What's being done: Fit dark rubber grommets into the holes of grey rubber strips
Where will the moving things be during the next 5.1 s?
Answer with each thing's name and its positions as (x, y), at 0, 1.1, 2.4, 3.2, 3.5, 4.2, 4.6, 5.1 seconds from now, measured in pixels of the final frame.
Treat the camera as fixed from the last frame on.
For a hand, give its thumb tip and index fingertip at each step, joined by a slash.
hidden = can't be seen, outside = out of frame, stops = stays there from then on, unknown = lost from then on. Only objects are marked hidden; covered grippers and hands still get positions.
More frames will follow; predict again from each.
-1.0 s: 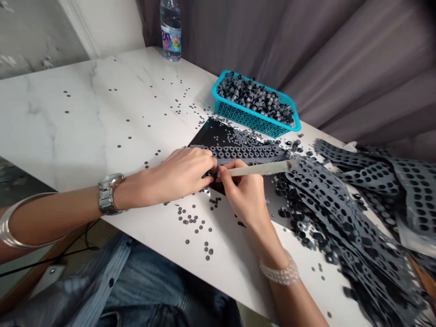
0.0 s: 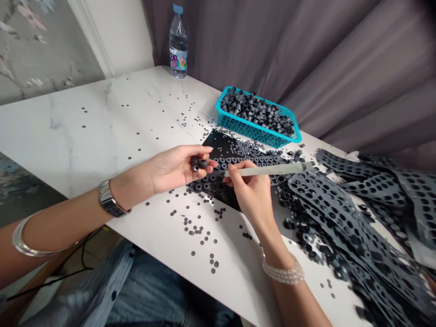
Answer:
long pale grey hand tool: (268, 170) (255, 172) (247, 169) (262, 172) (258, 170) (242, 167) (260, 169) (293, 175)
grey perforated rubber strip: (244, 163) (242, 166) (240, 162) (246, 161) (245, 161) (242, 163) (247, 168) (258, 162)
handful of dark rubber grommets: (199, 163) (182, 155) hidden (184, 166) (189, 163) (183, 158) (179, 155) (222, 120)
left hand: (211, 153)/(208, 154) (204, 146)/(202, 148) (206, 176)/(209, 176) (200, 156)/(204, 153) (195, 154)/(198, 152) (207, 172)/(209, 177) (194, 149)/(192, 148) (232, 114)/(235, 114)
right hand: (232, 164)/(231, 175) (223, 169)/(223, 180) (217, 168)/(216, 179) (230, 161)/(228, 173) (224, 162)/(223, 172) (216, 166)/(213, 174) (226, 159)/(224, 170) (263, 157)/(256, 170)

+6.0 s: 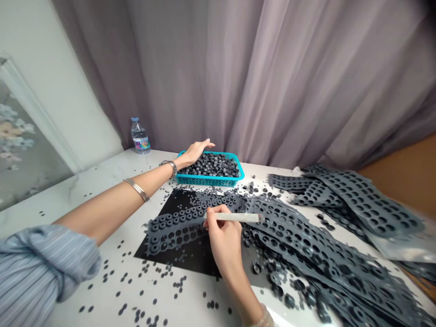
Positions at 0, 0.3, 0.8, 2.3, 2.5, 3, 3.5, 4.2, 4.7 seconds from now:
long pale grey hand tool: (236, 217) (234, 217) (236, 217) (195, 218) (188, 217) (188, 220) (185, 219) (190, 222) (191, 227)
grey perforated rubber strip: (203, 218) (201, 216) (203, 218) (197, 221) (193, 222) (191, 223) (189, 225) (193, 220) (191, 218)
left hand: (209, 139)/(215, 146) (195, 132)/(206, 139) (167, 205)/(174, 203) (151, 241)/(161, 234) (152, 242)/(162, 237) (152, 242)/(164, 237) (150, 235)/(154, 238) (154, 239)/(159, 241) (147, 222)/(146, 224)
right hand: (209, 206)/(208, 221) (210, 205)/(209, 220) (211, 205)/(210, 219) (167, 225)/(170, 235) (163, 226)/(165, 235) (162, 228)/(164, 240) (161, 230)/(162, 242) stops

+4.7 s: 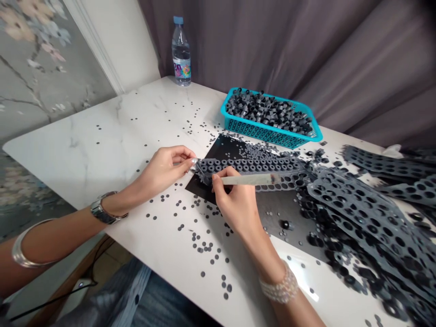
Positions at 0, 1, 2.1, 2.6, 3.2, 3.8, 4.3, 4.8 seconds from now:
long pale grey hand tool: (251, 179) (254, 176) (276, 171) (292, 172) (336, 179) (325, 177) (321, 173) (346, 181)
grey perforated rubber strip: (251, 169) (251, 173) (257, 175) (248, 176) (239, 182) (226, 173) (231, 183) (239, 186)
handful of dark rubber grommets: hidden hidden (191, 178) hidden hidden hidden hidden (263, 169)
left hand: (199, 160)/(196, 162) (205, 188)/(208, 190) (180, 170)/(190, 169) (196, 188)/(196, 184) (221, 171)/(226, 171) (272, 181)/(274, 183) (280, 166)/(278, 168) (271, 164)/(277, 162)
right hand: (216, 174)/(216, 187) (218, 180)/(217, 192) (243, 178)/(242, 189) (247, 174)/(244, 184) (292, 174)/(288, 181) (289, 176)/(283, 185) (287, 177)/(283, 184) (299, 168)/(293, 180)

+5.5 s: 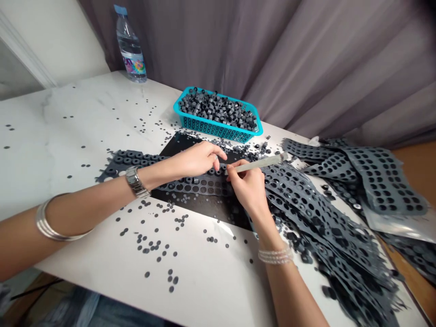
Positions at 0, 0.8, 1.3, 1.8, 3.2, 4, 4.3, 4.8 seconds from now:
long pale grey hand tool: (258, 163) (253, 161) (260, 164) (251, 164) (255, 166) (242, 161) (266, 165) (265, 166)
grey perforated rubber strip: (184, 182) (182, 182) (185, 184) (181, 177) (187, 181) (188, 178) (193, 178) (193, 182)
handful of dark rubber grommets: (209, 158) (209, 153) (196, 155) hidden (187, 155) (181, 156) (178, 157) (189, 161)
left hand: (216, 160)/(228, 161) (219, 156)/(219, 159) (206, 144)/(204, 143) (214, 172)/(218, 171) (199, 143)/(203, 145) (209, 162)/(211, 165) (198, 146)/(195, 146) (200, 153)/(199, 150)
right hand: (229, 165)/(227, 175) (227, 166)/(227, 174) (230, 162)/(229, 172) (225, 165)/(223, 176) (226, 161)/(226, 172) (218, 164)/(217, 172) (232, 158)/(229, 168) (233, 157)/(232, 168)

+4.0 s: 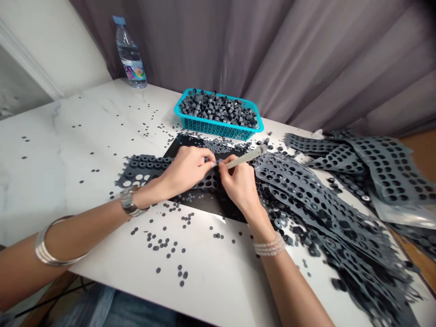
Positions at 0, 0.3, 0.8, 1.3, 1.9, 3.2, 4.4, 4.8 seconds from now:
long pale grey hand tool: (244, 158) (268, 160) (267, 162) (248, 160) (239, 160) (250, 162) (255, 160) (256, 161)
handful of dark rubber grommets: (184, 157) (182, 157) (192, 161) hidden hidden (181, 158) (181, 153) (186, 159)
left hand: (212, 161)/(214, 164) (200, 146)/(197, 146) (203, 152)/(201, 150) (206, 158)/(213, 159) (210, 170)/(214, 171) (197, 143)/(200, 146) (195, 143)/(193, 144) (201, 147)/(201, 147)
right hand: (221, 162)/(220, 171) (234, 155)/(231, 166) (235, 154)/(234, 165) (220, 160)/(220, 170) (217, 161)/(217, 171) (222, 158)/(222, 168) (223, 154)/(222, 166) (225, 153)/(224, 165)

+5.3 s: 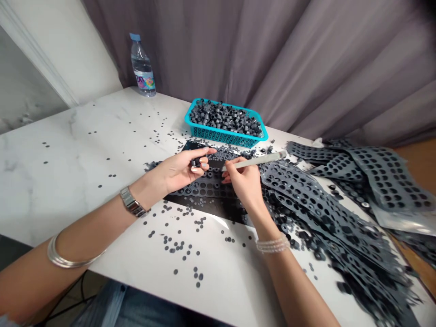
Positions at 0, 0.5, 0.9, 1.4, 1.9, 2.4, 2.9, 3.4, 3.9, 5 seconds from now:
long pale grey hand tool: (255, 161) (242, 166) (241, 165) (261, 167) (252, 166) (242, 163) (239, 164) (243, 163) (254, 166) (237, 161)
handful of dark rubber grommets: (196, 163) (198, 160) (199, 157) (196, 165) (193, 163) (188, 162) (184, 160) (179, 159) (189, 162) hidden
left hand: (209, 152)/(215, 151) (213, 177)/(217, 172) (212, 160)/(213, 161) (210, 157)/(210, 155) (208, 149)/(214, 151) (207, 176)/(212, 168) (207, 175)/(214, 173) (202, 147)/(198, 148) (203, 158)/(208, 151) (202, 175)/(209, 170)
right hand: (227, 161)/(226, 168) (220, 167)/(219, 178) (219, 169)/(218, 177) (232, 160)/(230, 170) (226, 162)/(224, 172) (217, 166)/(217, 175) (215, 166)/(215, 176) (219, 164)/(218, 173) (225, 161)/(224, 172) (214, 164)/(213, 173)

